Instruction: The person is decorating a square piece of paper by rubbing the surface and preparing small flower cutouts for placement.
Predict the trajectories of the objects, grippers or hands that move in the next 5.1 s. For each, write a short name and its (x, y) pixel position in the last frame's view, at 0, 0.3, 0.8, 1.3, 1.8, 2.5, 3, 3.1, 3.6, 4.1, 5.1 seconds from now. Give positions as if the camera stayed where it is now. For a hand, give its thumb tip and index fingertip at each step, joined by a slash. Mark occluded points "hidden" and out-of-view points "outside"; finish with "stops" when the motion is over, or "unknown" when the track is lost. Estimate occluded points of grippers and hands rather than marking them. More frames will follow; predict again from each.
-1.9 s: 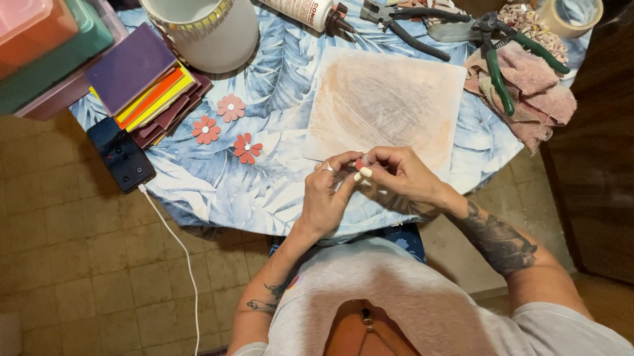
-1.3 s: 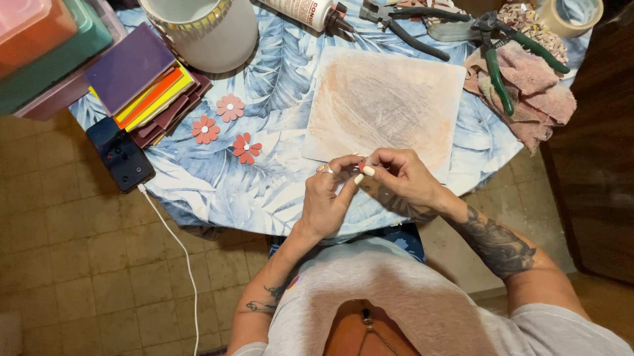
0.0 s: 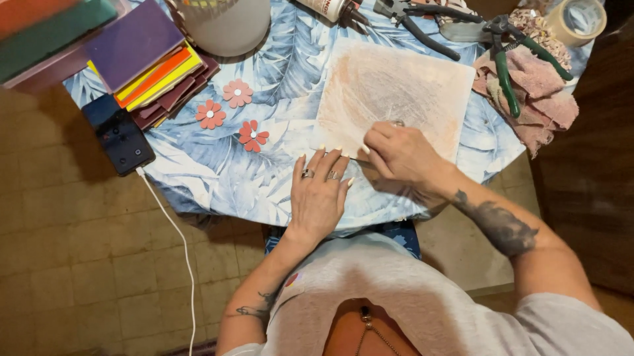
small red petal piece: hidden hidden hidden hidden hidden (252, 123) (251, 125) (250, 125) (242, 120) (239, 119) (340, 134)
left hand: (350, 178)/(346, 159) (358, 189)/(342, 159) (360, 193)/(341, 160) (359, 187)/(340, 158) (277, 171)/(273, 158) (228, 156)/(226, 147) (234, 159)/(231, 149) (236, 160)/(233, 150) (238, 162)/(233, 152) (234, 163)/(232, 154) (342, 138)/(339, 115)
right hand: (365, 151)/(372, 148) (349, 159)/(357, 154) (341, 149)/(350, 148) (403, 162)/(406, 163) (263, 115)/(262, 109) (259, 121)/(255, 113) (259, 124)/(254, 116) (263, 129)/(256, 114) (245, 117)/(239, 109) (241, 115)/(237, 111) (345, 135)/(339, 113)

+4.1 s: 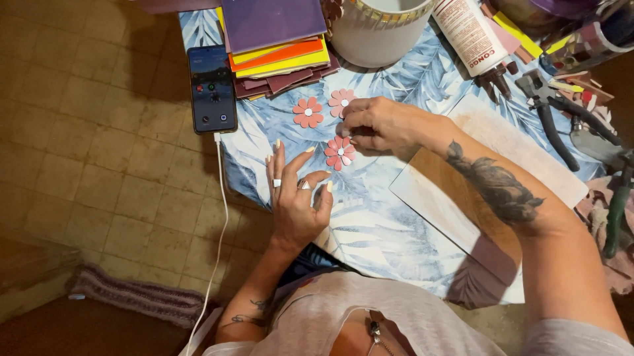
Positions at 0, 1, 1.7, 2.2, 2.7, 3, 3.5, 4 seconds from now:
small red petal piece: (346, 141) (448, 212) (475, 232) hidden hidden hidden hidden hidden
left hand: (325, 186)/(328, 177) (459, 226)/(473, 206) (472, 253)/(479, 228) (455, 307)/(460, 242) stops
right hand: (351, 140)/(348, 133) (455, 217)/(459, 192) (476, 238)/(473, 242) (468, 235)/(480, 238) (495, 268)/(502, 273) (443, 164)/(448, 166) (468, 213)/(472, 215) (491, 261)/(497, 264)

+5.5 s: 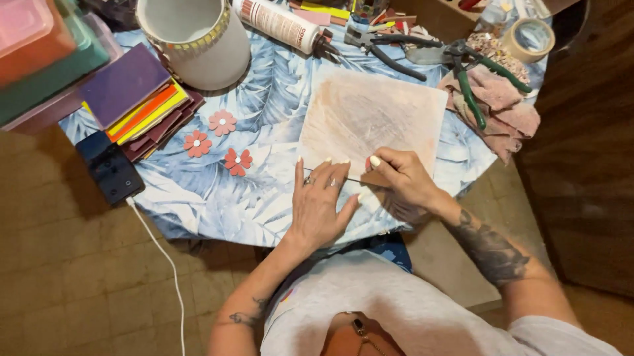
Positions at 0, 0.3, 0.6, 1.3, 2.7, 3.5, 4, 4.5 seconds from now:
small red petal piece: (369, 164) (367, 165) (367, 166) (362, 179) hidden hidden hidden hidden
left hand: (359, 197)/(347, 166) (353, 181)/(361, 153) (353, 181)/(365, 160) (362, 184)/(354, 172) (371, 234)/(351, 182) stops
right hand: (370, 158)/(367, 169) (365, 159)/(361, 170) (367, 158)/(365, 169) (357, 169)/(365, 182) (328, 149)/(336, 149) (397, 186)/(403, 188) (345, 161)/(352, 161) (307, 127)/(313, 128)

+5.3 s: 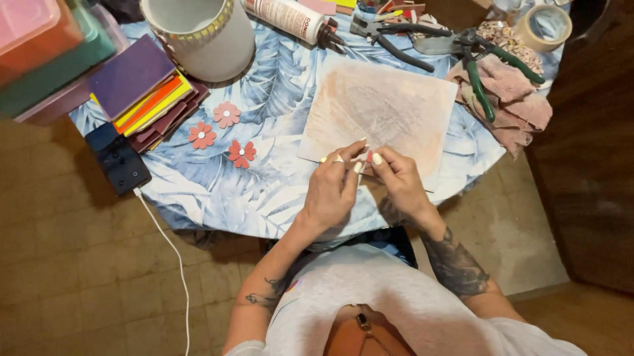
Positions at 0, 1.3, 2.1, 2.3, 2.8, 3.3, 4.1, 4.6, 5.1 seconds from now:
small red petal piece: (369, 156) hidden (347, 173) (350, 174) hidden hidden hidden hidden hidden
left hand: (356, 167)/(364, 141) (318, 168)/(324, 161) (345, 180)/(343, 174) (346, 179)/(345, 175) (360, 210)/(341, 173) (367, 223)/(344, 174) stops
right hand: (369, 157)/(361, 168) (335, 235)/(336, 222) (352, 169)/(358, 173) (354, 169)/(359, 174) (347, 154)/(353, 153) (400, 175)/(410, 173) (343, 158)/(354, 157) (386, 167)/(395, 166) (406, 172)/(416, 172)

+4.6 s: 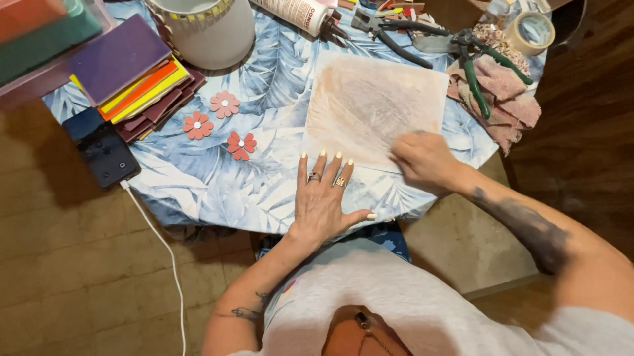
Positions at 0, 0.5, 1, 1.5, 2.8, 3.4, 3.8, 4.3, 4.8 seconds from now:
left hand: (375, 216)/(349, 165) (373, 218)/(349, 165) (372, 216)/(348, 166) (365, 166)/(369, 139) (366, 172)/(366, 154) (363, 194)/(348, 161) (367, 207)/(345, 164) (364, 197)/(345, 163) (323, 140)/(373, 124)
right hand: (390, 159)/(399, 158) (410, 165)/(420, 165) (398, 161)/(407, 163) (374, 144)/(364, 156) (365, 154)/(366, 169) (373, 162)/(387, 160) (326, 115)/(335, 119) (400, 144)/(404, 137) (346, 191)/(336, 143)

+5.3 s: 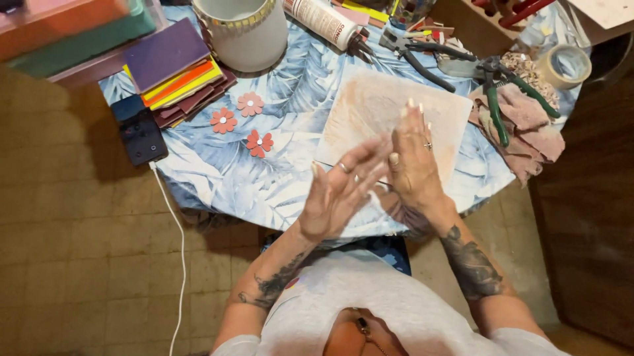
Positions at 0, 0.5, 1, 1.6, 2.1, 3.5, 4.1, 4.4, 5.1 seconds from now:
black smartphone: (139, 130) (139, 130) (139, 130) (139, 130) (139, 130) (129, 163) (139, 167) (200, 163) (292, 161)
left hand: (310, 159)/(374, 135) (380, 164)/(384, 117) (358, 135)/(330, 161) (370, 198)/(373, 182) (391, 231)/(410, 186) (168, 191)/(79, 177) (182, 194)/(85, 178) (237, 196)/(148, 169) (309, 197)/(246, 158)
right hand: (389, 159)/(398, 111) (391, 166)/(381, 110) (391, 137)/(388, 160) (359, 229)/(332, 171) (355, 205)/(331, 177) (157, 124)/(134, 102) (145, 128)/(118, 106) (215, 128)/(190, 100) (319, 138)/(307, 107)

